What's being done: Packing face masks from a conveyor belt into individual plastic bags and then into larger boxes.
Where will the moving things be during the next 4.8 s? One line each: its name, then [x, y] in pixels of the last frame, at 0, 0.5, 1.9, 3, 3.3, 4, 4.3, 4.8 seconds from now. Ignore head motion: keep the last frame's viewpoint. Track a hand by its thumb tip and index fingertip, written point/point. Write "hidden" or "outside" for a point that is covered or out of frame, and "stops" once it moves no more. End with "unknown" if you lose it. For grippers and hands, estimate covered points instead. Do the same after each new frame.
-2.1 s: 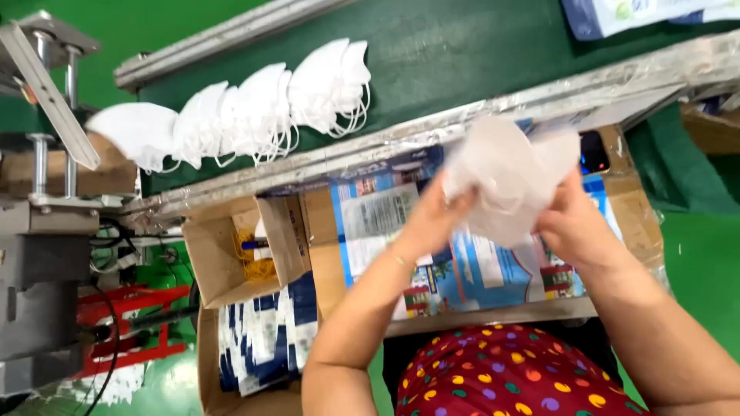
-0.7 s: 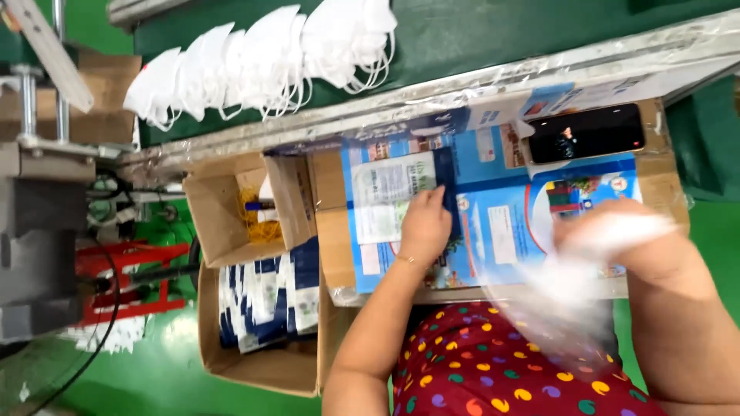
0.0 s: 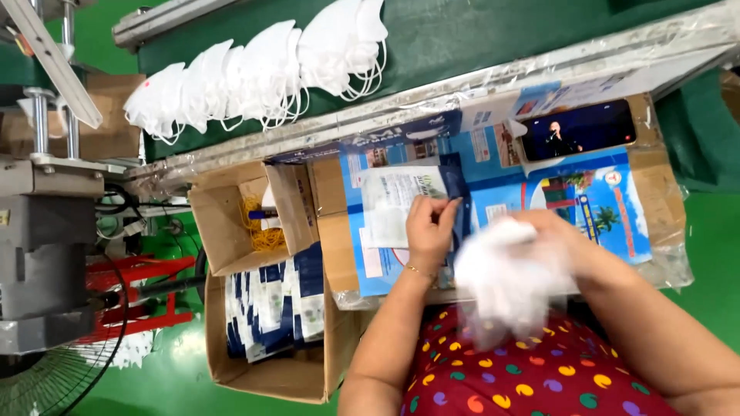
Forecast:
stack of white masks: [509, 275] [484, 207] hidden hidden hidden hidden hidden hidden
white and navy mask pouch: [410, 192] [409, 208] [473, 256] hidden hidden hidden hidden hidden
stack of white masks: [341, 44] [341, 44] [341, 44] [478, 189] [480, 220] [472, 218] [460, 257] [464, 211]
white and navy mask pouch: hidden hidden [372, 214] [372, 214] [372, 214] [362, 230] [369, 219] [394, 226]
left hand: [457, 202]/[447, 208] [463, 214]/[454, 216] [474, 226]/[464, 227] [438, 213]/[399, 159] [470, 234]/[476, 181] [409, 221]/[402, 217] [408, 218]/[401, 222] [447, 223]/[439, 228]
right hand: [498, 269]/[487, 254] [481, 207]/[484, 195] [492, 219]/[488, 214] [497, 210]/[497, 183] [472, 237]/[484, 186] [489, 225]/[488, 201] [472, 248]/[465, 230] [457, 234]/[456, 221]

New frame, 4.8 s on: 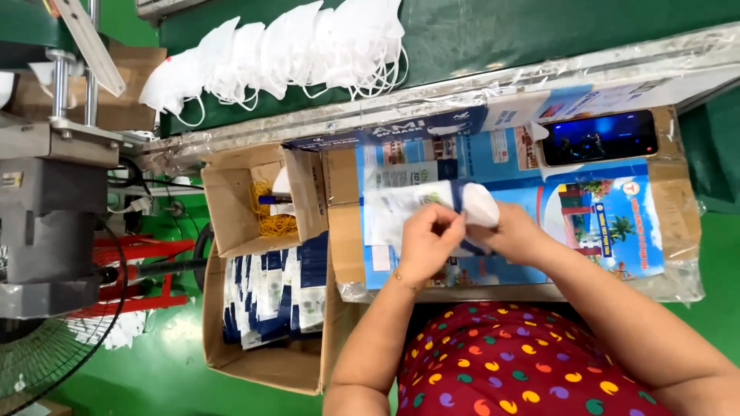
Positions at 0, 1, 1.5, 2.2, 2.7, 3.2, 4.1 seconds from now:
stack of white masks: [479, 206] [610, 128] [663, 116] [549, 170] [493, 209] [516, 301] [473, 193]
white and navy mask pouch: [414, 211] [386, 227] [383, 215] [377, 215] [377, 215] [378, 215] [422, 198]
left hand: [461, 216]/[452, 221] [401, 193]/[394, 189] [405, 185]/[398, 164] [433, 167]/[496, 167] [472, 221]/[478, 173] [414, 219]/[409, 204] [459, 209]/[451, 204]
right hand: [469, 229]/[469, 216] [634, 152]/[630, 136] [698, 114]/[686, 94] [582, 165]/[570, 148] [504, 227]/[499, 190] [545, 264]/[525, 261] [472, 225]/[464, 198]

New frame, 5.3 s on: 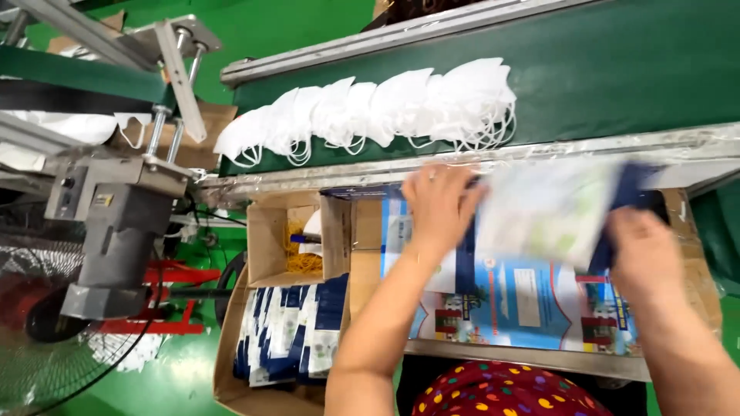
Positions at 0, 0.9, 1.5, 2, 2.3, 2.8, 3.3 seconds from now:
stack of white masks: [472, 99] [524, 255] [511, 271] [553, 238] [510, 305] [490, 275] [507, 284]
white and navy mask pouch: [434, 260] [434, 260] [434, 260] [428, 248] [428, 247] [455, 239] [454, 258]
left hand: [489, 198]/[481, 170] [492, 273]/[472, 214] [498, 275]/[502, 232] [461, 265]/[458, 253] [463, 252]/[456, 250] [484, 266]/[473, 263] [489, 270]/[481, 258]
right hand: [594, 224]/[581, 229] [540, 273]/[549, 237] [504, 275]/[509, 241] [551, 267]/[547, 248] [533, 304]/[520, 288] [496, 271]/[505, 260] [510, 291]/[500, 282]

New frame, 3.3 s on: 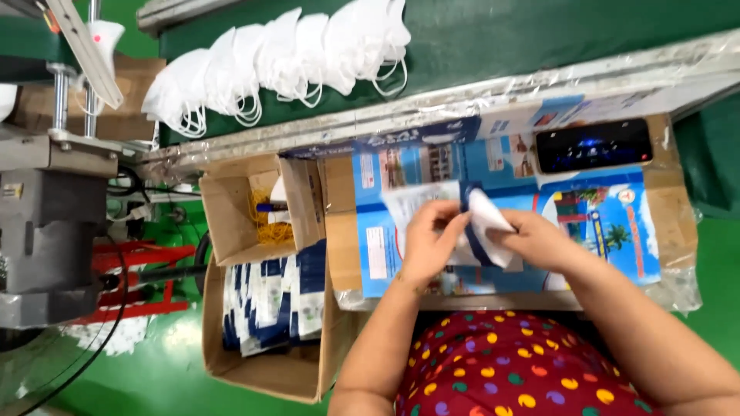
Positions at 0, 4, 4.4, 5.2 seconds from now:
stack of white and navy pouches: hidden [277, 311] [306, 282] [363, 168]
left hand: [469, 214]/[459, 202] [275, 333]/[275, 317] [303, 303]/[305, 287] [357, 204]/[368, 175]
right hand: [490, 232]/[480, 223] [371, 298]/[349, 296] [331, 297]/[317, 293] [510, 265]/[511, 262]

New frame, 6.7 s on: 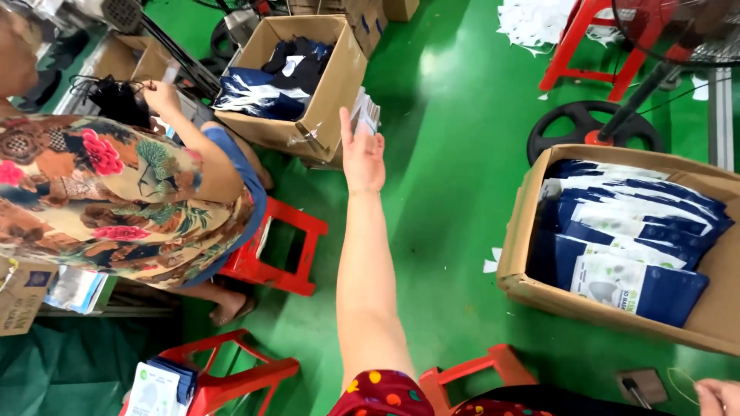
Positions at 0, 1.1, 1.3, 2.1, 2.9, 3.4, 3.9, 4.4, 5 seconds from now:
yellow rubber band: [684, 385] [682, 376] [684, 375] [683, 379] [684, 376] [694, 383] [720, 410] [712, 390] [704, 396]
left hand: [352, 126]/[348, 112] [377, 122]/[372, 108] [379, 123]/[334, 121] [391, 138]/[339, 125] [394, 138]/[345, 127] [393, 143]/[347, 132] [394, 151]/[351, 140] [391, 148]/[350, 139] [384, 142]/[334, 132]
right hand: [696, 380]/[693, 381] [695, 369]/[696, 374] [697, 371]/[699, 376] [696, 367]/[697, 373] [702, 365]/[705, 370] [709, 368]/[713, 373] [730, 397]/[734, 399] [718, 378]/[722, 382] [718, 382]/[723, 391]

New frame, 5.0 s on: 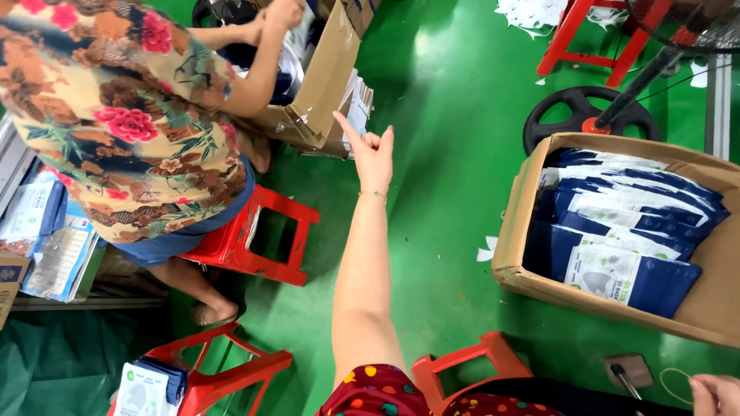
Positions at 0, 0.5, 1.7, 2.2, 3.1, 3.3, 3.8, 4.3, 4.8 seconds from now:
bundle of white and navy pouches: hidden [377, 110] [654, 104] [623, 117] stops
yellow rubber band: [678, 386] [679, 389] outside hidden hidden hidden hidden hidden hidden
left hand: [389, 131]/[334, 117] [343, 118]/[357, 107] [644, 120]/[642, 105] [736, 135]/[728, 89] unknown
right hand: [692, 374]/[695, 383] [691, 387]/[693, 394] outside outside outside outside outside outside outside

